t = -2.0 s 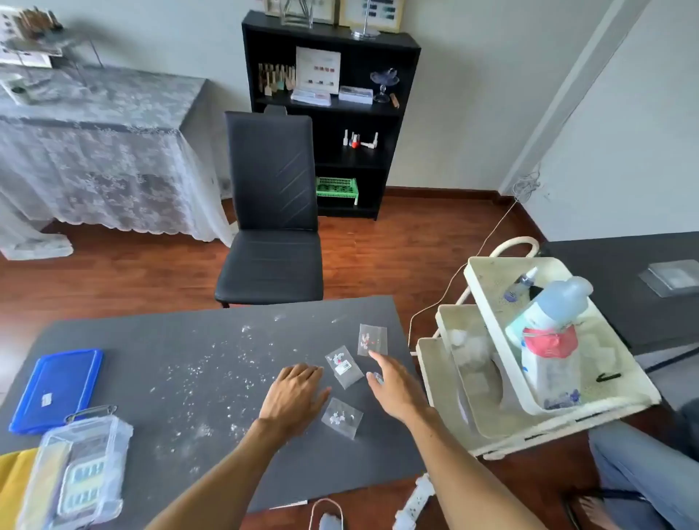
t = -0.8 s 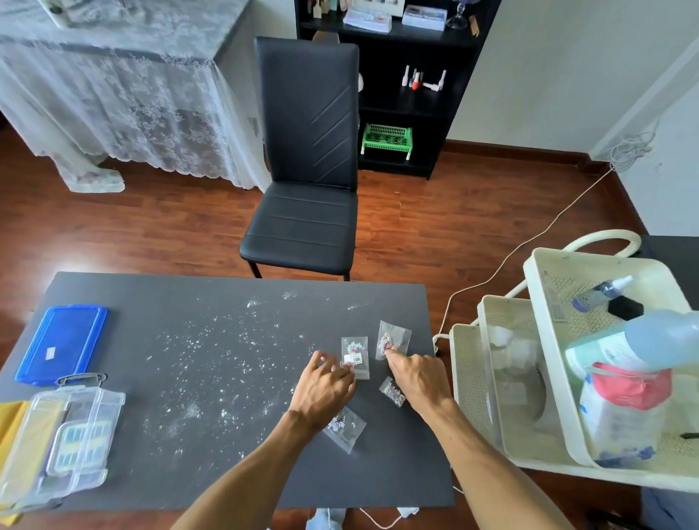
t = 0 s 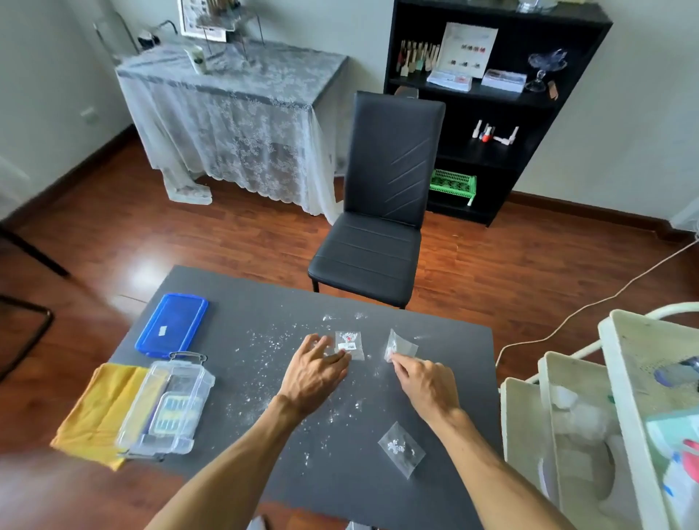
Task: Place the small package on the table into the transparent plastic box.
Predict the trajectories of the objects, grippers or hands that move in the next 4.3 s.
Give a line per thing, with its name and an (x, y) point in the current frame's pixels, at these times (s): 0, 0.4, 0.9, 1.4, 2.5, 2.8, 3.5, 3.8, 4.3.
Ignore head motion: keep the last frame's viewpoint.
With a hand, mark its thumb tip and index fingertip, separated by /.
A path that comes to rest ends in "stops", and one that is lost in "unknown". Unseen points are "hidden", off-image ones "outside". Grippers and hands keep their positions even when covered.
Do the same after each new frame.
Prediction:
small clear packet with white label: (348, 345) (206, 362) hidden hidden hidden hidden hidden hidden hidden
small clear packet with pink pieces: (400, 348) (290, 354) (190, 387) (136, 425) hidden hidden hidden hidden hidden
square clear packet with white pieces: (401, 449) (401, 449) (401, 449) (401, 449) (401, 449) (401, 449) (404, 443) (403, 440) (381, 411)
tiny narrow clear packet: (451, 426) (451, 426) (451, 426) (451, 426) (451, 426) (451, 426) (448, 422) (444, 425) (426, 413)
left hand: (344, 364)/(345, 357) (199, 389)/(208, 377) (123, 440)/(132, 439) (115, 465)/(119, 417) (211, 436)/(217, 416) (325, 484)/(328, 456) (403, 465)/(401, 453) (392, 455)/(401, 447) (365, 427)/(379, 423)
right hand: (402, 376)/(401, 376) (294, 387)/(287, 379) (192, 404)/(189, 397) (149, 416)/(164, 420) (261, 433)/(268, 417) (373, 465)/(379, 444) (450, 444)/(453, 425) (455, 462)/(454, 444) (434, 436)/(435, 422)

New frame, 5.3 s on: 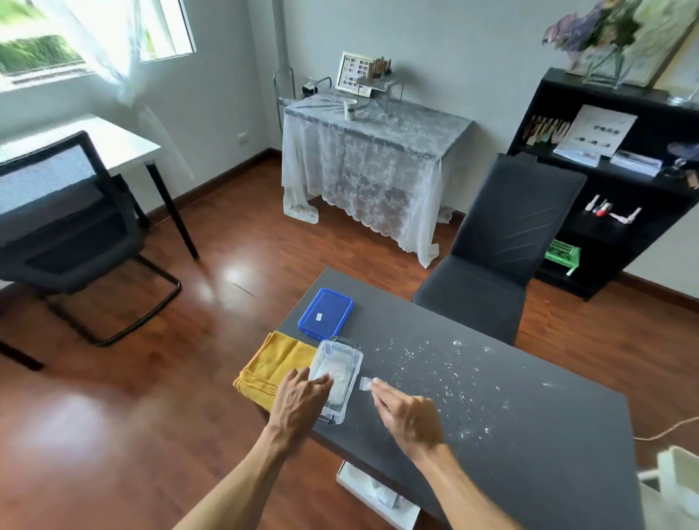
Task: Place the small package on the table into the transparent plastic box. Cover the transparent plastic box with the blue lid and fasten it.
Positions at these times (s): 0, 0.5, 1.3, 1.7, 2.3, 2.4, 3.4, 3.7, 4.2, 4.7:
tiny narrow clear packet: (367, 384) (359, 379) (331, 380) hidden hidden hidden hidden hidden hidden hidden
blue plastic lid: (325, 314) (325, 314) (325, 314) (325, 314) (325, 314) (325, 314) (325, 307) (328, 289) (334, 343) (327, 378)
left hand: (319, 394)/(322, 395) (337, 385)/(327, 394) (322, 410)/(312, 369) (319, 404)/(313, 362) (310, 329)/(305, 312) (314, 323)/(307, 306) (315, 325)/(306, 301) (315, 303)/(307, 277) (313, 355)/(314, 327) (308, 397)/(308, 364)
right hand: (376, 404)/(371, 390) (362, 398)/(359, 385) (326, 389)/(330, 382) (332, 373)/(332, 365) (345, 331)/(353, 319) (347, 324)/(354, 314) (331, 314)/(350, 299) (330, 302)/(354, 287) (339, 354)/(366, 336) (335, 387)/(361, 367)

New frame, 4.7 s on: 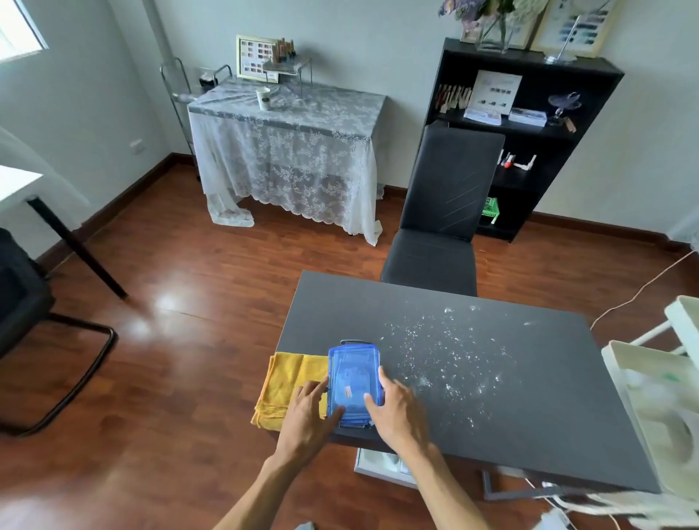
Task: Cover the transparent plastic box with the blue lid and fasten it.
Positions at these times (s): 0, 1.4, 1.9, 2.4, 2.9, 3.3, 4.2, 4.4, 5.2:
blue plastic lid: (354, 382) (359, 377) (359, 377) (361, 380) (361, 379) (360, 380) (362, 379) (363, 380) (333, 315)
transparent plastic box: (355, 393) (355, 393) (355, 393) (355, 393) (355, 393) (355, 393) (362, 387) (363, 388) (332, 326)
left hand: (345, 408)/(332, 375) (346, 398)/(337, 363) (346, 398)/(338, 363) (347, 403)/(341, 364) (347, 403)/(342, 363) (348, 402)/(342, 364) (348, 385)/(340, 352) (346, 382)/(339, 363) (312, 309)/(311, 297)
right hand: (367, 389)/(383, 361) (366, 431)/(374, 367) (374, 451)/(376, 387) (371, 425)/(374, 376) (372, 391)/(374, 359) (355, 366)/(372, 334) (380, 383)/(393, 357) (384, 393)/(390, 367) (351, 322)/(356, 310)

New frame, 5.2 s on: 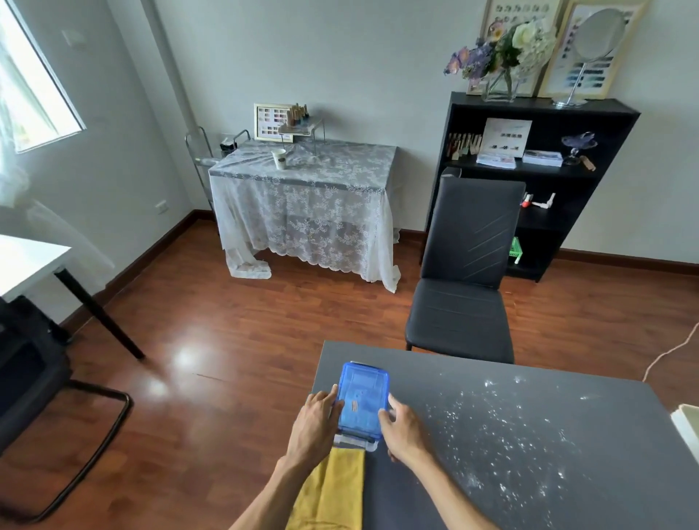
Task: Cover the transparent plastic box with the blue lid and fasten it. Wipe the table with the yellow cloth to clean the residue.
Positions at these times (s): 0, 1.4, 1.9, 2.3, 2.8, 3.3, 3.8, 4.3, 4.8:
blue plastic lid: (362, 401) (341, 367) stops
transparent plastic box: (360, 413) (340, 376) stops
yellow cloth: (331, 492) (318, 496) (317, 501) outside outside (538, 514) (532, 491) (446, 473) (480, 423)
left hand: (338, 398)/(336, 381) (304, 469)/(309, 436) (302, 463)/(305, 461) (344, 508)/(348, 497) outside (481, 469)/(472, 452) (395, 457)/(377, 429) (385, 461)/(377, 427) (384, 461)/(377, 426)
right hand: (382, 410)/(387, 392) (346, 466)/(350, 453) (349, 469)/(353, 466) (404, 502)/(398, 493) outside (549, 477)/(545, 447) (489, 486)/(493, 451) (413, 495)/(407, 450) (454, 423)/(459, 394)

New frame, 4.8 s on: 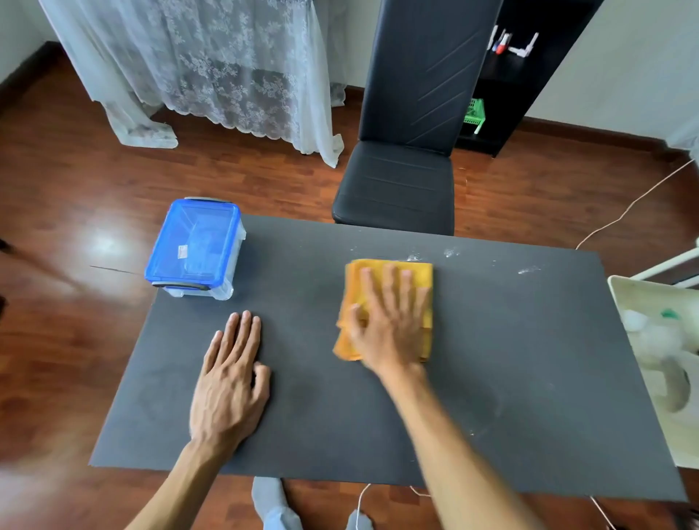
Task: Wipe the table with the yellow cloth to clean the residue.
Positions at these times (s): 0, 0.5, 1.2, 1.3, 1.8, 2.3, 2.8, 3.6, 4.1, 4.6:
yellow cloth: (386, 310) (503, 387) (434, 350) (352, 371) (362, 352) (360, 347) (321, 334) (448, 374) (482, 386) (507, 361)
right hand: (360, 309)/(372, 274) (474, 387)/(490, 353) (402, 344)/(420, 314) (322, 374)/(331, 334) (331, 356)/(338, 318) (330, 346)/(340, 310) (288, 338)/(293, 301) (416, 355)/(445, 331) (448, 360)/(475, 337) (471, 345)/(495, 318)

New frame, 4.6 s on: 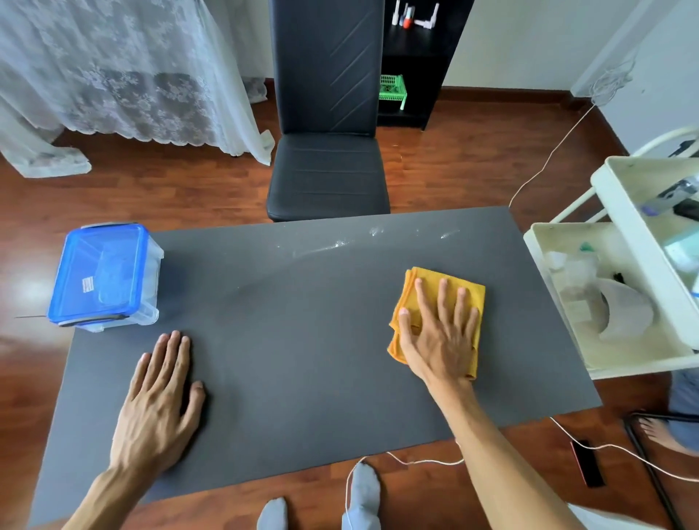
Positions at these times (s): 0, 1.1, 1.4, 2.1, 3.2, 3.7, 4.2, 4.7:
yellow cloth: (438, 322) (404, 241) (379, 332) (423, 296) (304, 325) (257, 345) (248, 375) (245, 382)
left hand: (201, 384)/(183, 343) (232, 369)/(212, 332) (276, 303)/(258, 272) (251, 295)/(239, 261) (182, 359)/(174, 318) (179, 363)/(171, 320) (178, 366)/(171, 323) (176, 370)/(172, 324)
right hand: (405, 314)/(423, 285) (376, 248)/(389, 220) (361, 356)/(356, 314) (419, 307)/(406, 278) (311, 343)/(290, 310) (243, 372)/(227, 340) (236, 401)/(216, 368) (235, 391)/(222, 360)

